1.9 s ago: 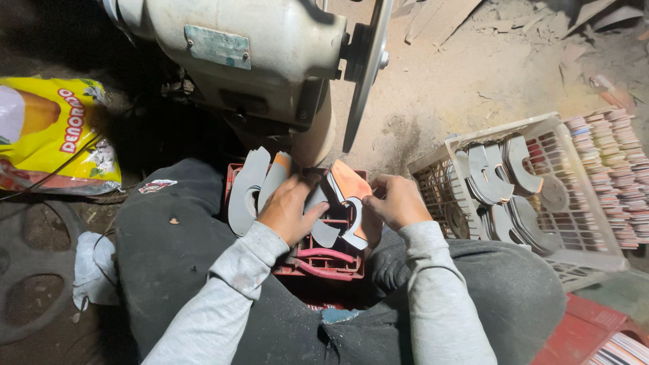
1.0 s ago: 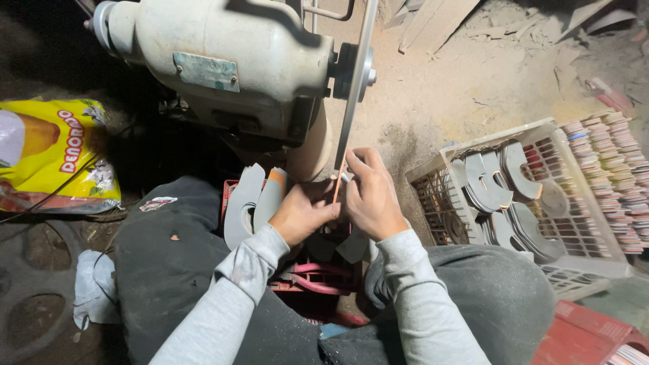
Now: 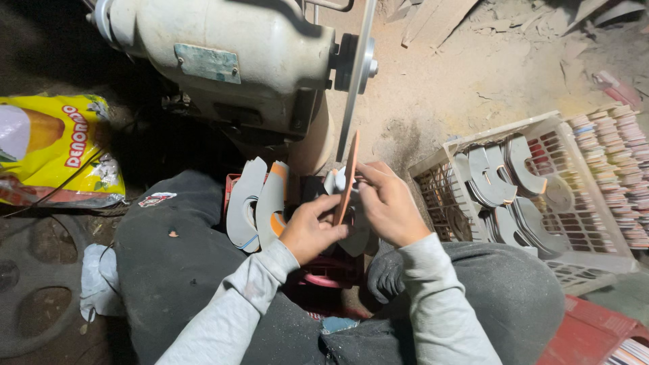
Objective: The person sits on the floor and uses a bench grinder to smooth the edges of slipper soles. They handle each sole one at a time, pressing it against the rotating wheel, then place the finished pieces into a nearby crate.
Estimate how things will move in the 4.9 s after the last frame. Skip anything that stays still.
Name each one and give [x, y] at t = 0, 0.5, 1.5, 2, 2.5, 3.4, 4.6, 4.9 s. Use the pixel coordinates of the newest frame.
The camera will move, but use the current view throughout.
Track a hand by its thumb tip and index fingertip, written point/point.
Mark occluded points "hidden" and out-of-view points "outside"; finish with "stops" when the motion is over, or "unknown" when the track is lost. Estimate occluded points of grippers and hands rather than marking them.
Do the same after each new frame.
orange curved sole piece: [348, 177] [359, 195] [349, 200] stops
mottled grey curved sole piece: hidden hidden hidden hidden [346, 229] [345, 149] [343, 189] [349, 155]
left hand: [348, 229]/[351, 199] [353, 249]/[337, 211] [289, 198]/[285, 181] [290, 214]/[280, 204] [320, 243]/[330, 229] [345, 192]/[348, 180] [343, 237]/[339, 214] [350, 203]/[349, 192]
right hand: [365, 184]/[350, 164] [372, 200]/[372, 191] [313, 249]/[314, 237] [303, 244]/[306, 223] [368, 229]/[364, 218] [364, 152]/[353, 123] [364, 201]/[346, 187] [364, 166]/[353, 136]

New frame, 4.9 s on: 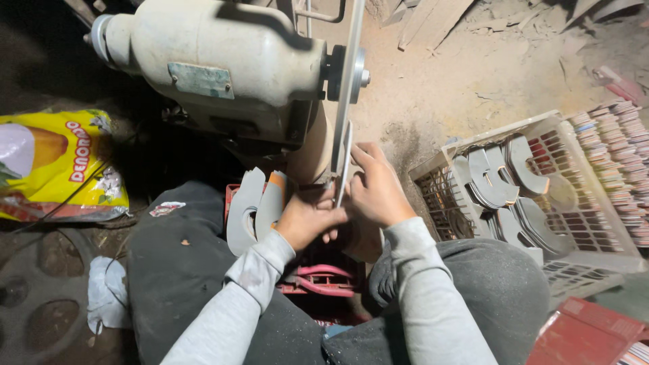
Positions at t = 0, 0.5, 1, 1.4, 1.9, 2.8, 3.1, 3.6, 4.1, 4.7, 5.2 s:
mottled grey curved sole piece: [345, 165] [339, 174] [365, 218] [353, 183] [340, 159] [337, 169] [337, 193] [333, 178] [343, 192] [338, 199] [337, 193]
left hand: [347, 214]/[346, 202] [341, 223]/[344, 208] [366, 276]/[352, 233] [356, 240]/[345, 197] [351, 211]/[346, 185] [344, 208]/[346, 184] [344, 243]/[337, 205] [345, 213]/[347, 188] [340, 239]/[320, 201] [339, 243]/[323, 206] [348, 236]/[348, 199]
right hand: [360, 176]/[348, 146] [353, 187]/[344, 148] [389, 226]/[385, 193] [374, 165]/[359, 164] [361, 166]/[346, 134] [356, 160]/[344, 136] [366, 195]/[347, 182] [355, 163]/[339, 138] [370, 201]/[355, 202] [361, 206]/[345, 200] [351, 179]/[346, 164]

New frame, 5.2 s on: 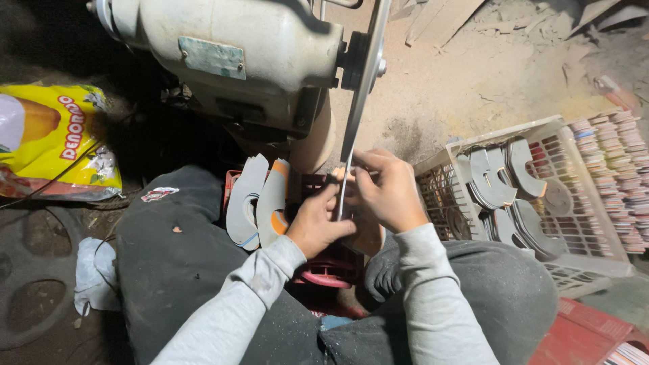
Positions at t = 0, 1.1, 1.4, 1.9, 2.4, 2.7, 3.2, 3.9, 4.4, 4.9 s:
stack of multicolored curved sole pieces: [365, 233] [344, 198] [345, 199] [332, 229] [304, 314] [317, 301] [282, 302] [260, 291] [297, 330] [269, 328]
left hand: [354, 228]/[355, 191] [337, 212]/[322, 207] [329, 213]/[317, 205] [311, 244]/[275, 212] [303, 281]/[295, 254] [301, 282]/[294, 246] [266, 251]/[279, 247] [235, 254]/[261, 237] [286, 272]/[299, 255] [273, 284]/[281, 261]
right hand: [361, 170]/[357, 155] [347, 225]/[365, 197] [354, 219]/[370, 208] [348, 244]/[362, 226] [307, 359]/[317, 301] [316, 347]/[331, 305] [297, 363]/[326, 300] [282, 342]/[276, 333] outside/[291, 350] outside/[266, 356]

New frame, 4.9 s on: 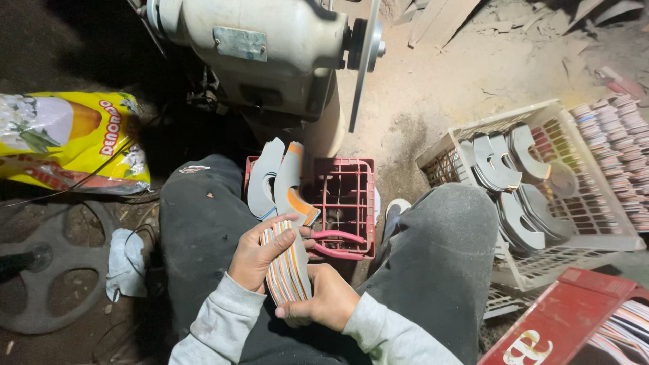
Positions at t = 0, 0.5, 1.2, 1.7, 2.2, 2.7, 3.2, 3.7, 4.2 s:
stack of multicolored curved sole pieces: [287, 266] [291, 262] [544, 185] [493, 221] [492, 217] [495, 215] [494, 212] hidden hidden
stack of grey and orange sole pieces: [291, 186] [291, 186] [291, 186] [291, 186] [291, 186] [291, 186] [291, 186] [291, 186] [321, 158]
stack of grey and blue sole pieces: [263, 178] [263, 178] [263, 178] [263, 178] [263, 178] [263, 178] [263, 178] [263, 178] [300, 154]
left hand: [290, 231]/[297, 217] [293, 230]/[301, 217] [332, 267]/[333, 246] [336, 266]/[337, 241] [467, 189]/[467, 179] [562, 197]/[559, 178] [549, 183]/[553, 171] [315, 146]/[314, 138] [294, 152]/[286, 142]
right hand: [280, 314]/[284, 297] [289, 313]/[292, 287] [520, 215]/[553, 208] [486, 224]/[498, 237] [482, 225]/[491, 238] [482, 226]/[491, 235] [497, 219]/[506, 228] [495, 170]/[497, 159] [310, 200]/[323, 169]

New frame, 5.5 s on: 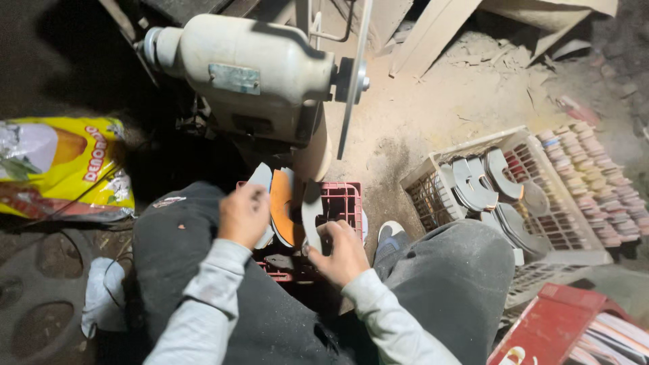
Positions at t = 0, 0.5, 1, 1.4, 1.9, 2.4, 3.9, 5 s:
stack of grey and orange sole pieces: [283, 206] [284, 192] [287, 193] [288, 193] [297, 199] [299, 199] [322, 228] [322, 228]
plain grey curved sole piece: hidden hidden hidden hidden hidden [300, 197] [347, 150] [346, 146]
left hand: [265, 193]/[263, 187] [274, 205]/[270, 190] [275, 204]/[274, 195] [281, 204]/[278, 194] [291, 209]/[287, 196] [288, 209]/[285, 197] [347, 191]/[348, 171] [346, 189]/[348, 178]
right hand: [307, 243]/[319, 227] [277, 231]/[295, 208] [285, 238]/[296, 211] [300, 231]/[300, 215] [291, 239]/[309, 214] [298, 226]/[308, 217] [361, 154]/[352, 131] [354, 151]/[346, 122]

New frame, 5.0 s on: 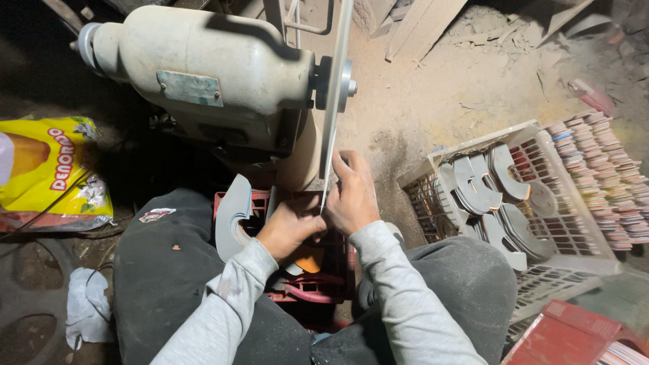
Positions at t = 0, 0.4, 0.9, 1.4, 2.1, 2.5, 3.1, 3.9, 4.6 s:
plain grey curved sole piece: [329, 172] [338, 170] [328, 161] [337, 166] [335, 182] [326, 181] [327, 160] [330, 168] [332, 218]
left hand: [329, 222]/[332, 205] [337, 215]/[337, 194] [326, 210]/[328, 203] [334, 214]/[338, 192] [325, 233]/[321, 203] [328, 226]/[328, 201] [331, 198]/[323, 200] [333, 217]/[327, 203] [342, 283]/[326, 264]
right hand: [337, 180]/[327, 145] [348, 178]/[339, 158] [331, 179]/[328, 145] [342, 177]/[337, 158] [353, 192]/[341, 175] [336, 183]/[326, 152] [337, 166]/[328, 132] [341, 177]/[330, 149] [351, 255]/[337, 212]

